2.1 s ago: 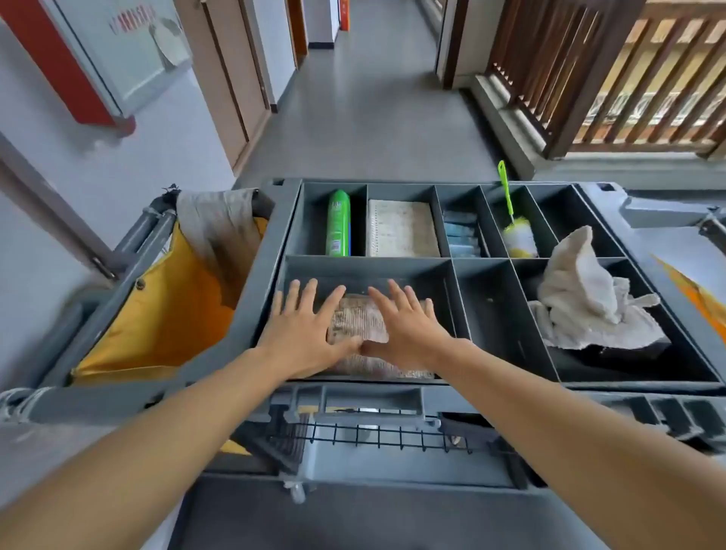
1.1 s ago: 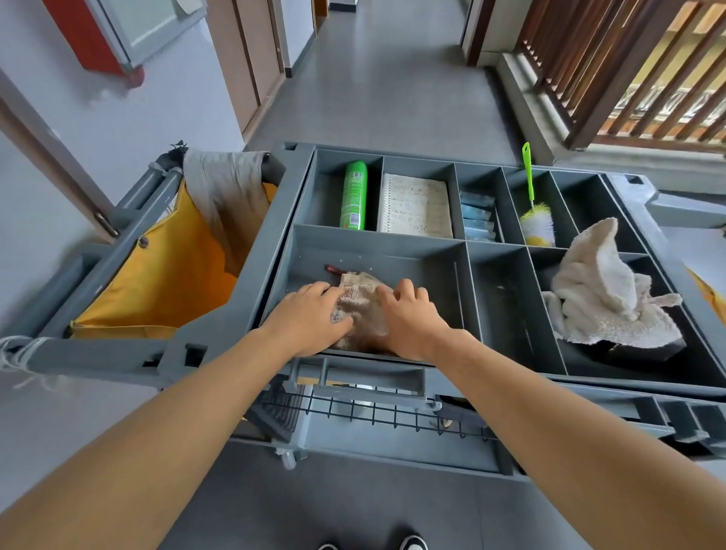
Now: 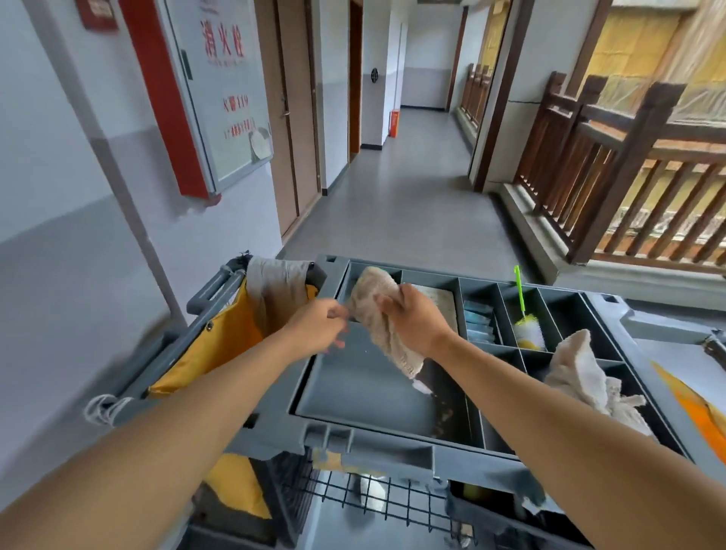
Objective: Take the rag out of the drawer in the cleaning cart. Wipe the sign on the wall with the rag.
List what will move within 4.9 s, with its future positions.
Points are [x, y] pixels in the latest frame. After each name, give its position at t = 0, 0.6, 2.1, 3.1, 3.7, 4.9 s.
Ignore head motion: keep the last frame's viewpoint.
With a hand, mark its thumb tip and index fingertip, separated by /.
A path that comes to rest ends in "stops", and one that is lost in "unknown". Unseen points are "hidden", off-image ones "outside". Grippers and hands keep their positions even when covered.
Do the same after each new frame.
stained beige rag with a red loop: [377, 311] [191, 252] hidden hidden hidden hidden
left hand: [340, 320]/[349, 317] [103, 332]/[117, 307] unknown
right hand: [382, 294]/[392, 307] [187, 235]/[204, 224] unknown

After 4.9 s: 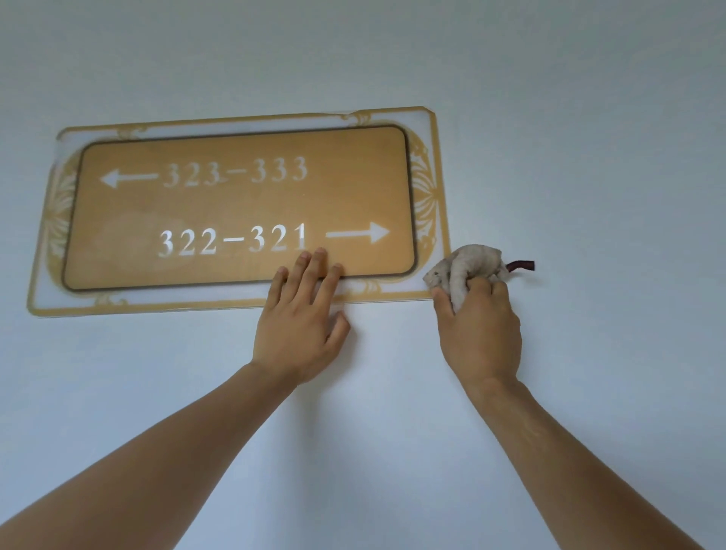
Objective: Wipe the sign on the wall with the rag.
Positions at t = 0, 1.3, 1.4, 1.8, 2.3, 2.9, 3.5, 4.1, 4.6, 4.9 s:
stained beige rag with a red loop: [467, 270] [141, 307] [97, 307] [40, 309] outside [28, 113] [10, 164] outside [44, 293] [64, 189]
left hand: [338, 314]/[333, 266] [12, 329]/[9, 283] outside outside outside [4, 226]/[4, 191] outside outside outside outside
right hand: [443, 288]/[471, 291] [110, 305]/[154, 318] [61, 308]/[112, 320] outside/[45, 322] outside [37, 134]/[45, 115] [19, 185]/[34, 179] outside/[2, 302] [69, 323]/[59, 301] [67, 211]/[76, 191]

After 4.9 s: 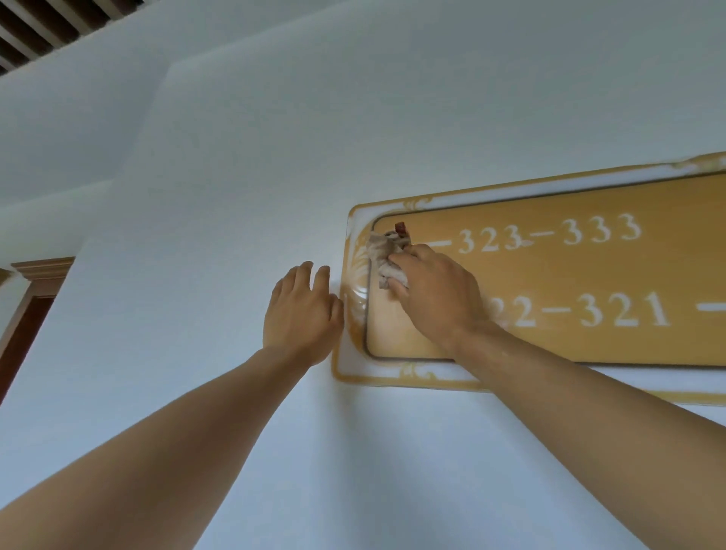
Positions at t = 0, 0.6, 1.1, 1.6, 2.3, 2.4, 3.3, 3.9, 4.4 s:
stained beige rag with a red loop: [387, 257] [339, 190] [348, 190] [476, 166] outside outside outside outside [707, 145]
left hand: [329, 293]/[322, 270] [357, 262]/[359, 258] [365, 257]/[357, 257] [500, 220]/[485, 195] outside/[699, 211] outside/[700, 216] outside/[699, 254] [627, 276]/[600, 247] [625, 278]/[594, 254]
right hand: [390, 278]/[392, 259] [346, 201]/[348, 192] [344, 196]/[357, 187] [493, 177]/[491, 183] outside outside outside outside [710, 159]/[720, 152]

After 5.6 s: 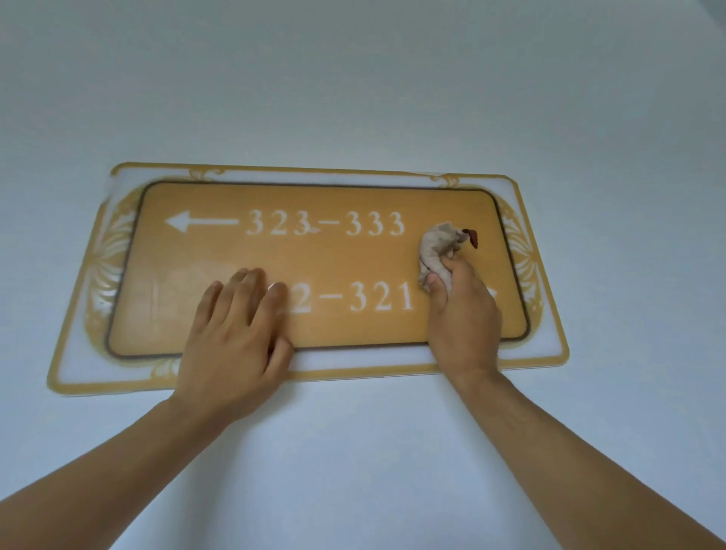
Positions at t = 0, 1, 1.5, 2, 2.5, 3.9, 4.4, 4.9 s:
stained beige rag with a red loop: [437, 254] outside [411, 174] [444, 210] [246, 202] [466, 183] [330, 157] [11, 221]
left hand: [277, 335]/[274, 295] outside [237, 301]/[242, 263] [310, 368]/[317, 318] [217, 378]/[229, 335] [270, 308]/[269, 276] [220, 323]/[220, 309] outside
right hand: [434, 275]/[443, 262] outside [402, 190]/[416, 194] [436, 219]/[461, 211] [238, 219]/[266, 202] [453, 185]/[484, 184] [311, 161]/[344, 155] [10, 235]/[29, 223]

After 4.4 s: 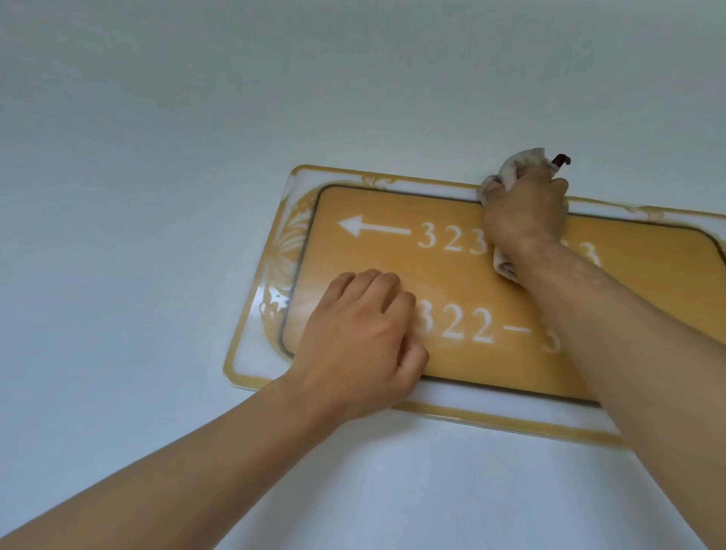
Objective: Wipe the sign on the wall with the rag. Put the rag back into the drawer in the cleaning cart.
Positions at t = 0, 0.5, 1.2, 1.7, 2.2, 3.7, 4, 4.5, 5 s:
stained beige rag with a red loop: [514, 176] [212, 207] [414, 280] [452, 233] [175, 440] hidden hidden hidden hidden
left hand: [405, 340]/[393, 323] [124, 348]/[144, 311] [293, 387]/[304, 349] [252, 382]/[262, 348] [166, 356]/[199, 301] unknown
right hand: [494, 178]/[527, 174] [211, 219]/[223, 211] [424, 303]/[427, 276] [444, 248]/[459, 236] [176, 438]/[170, 385] unknown

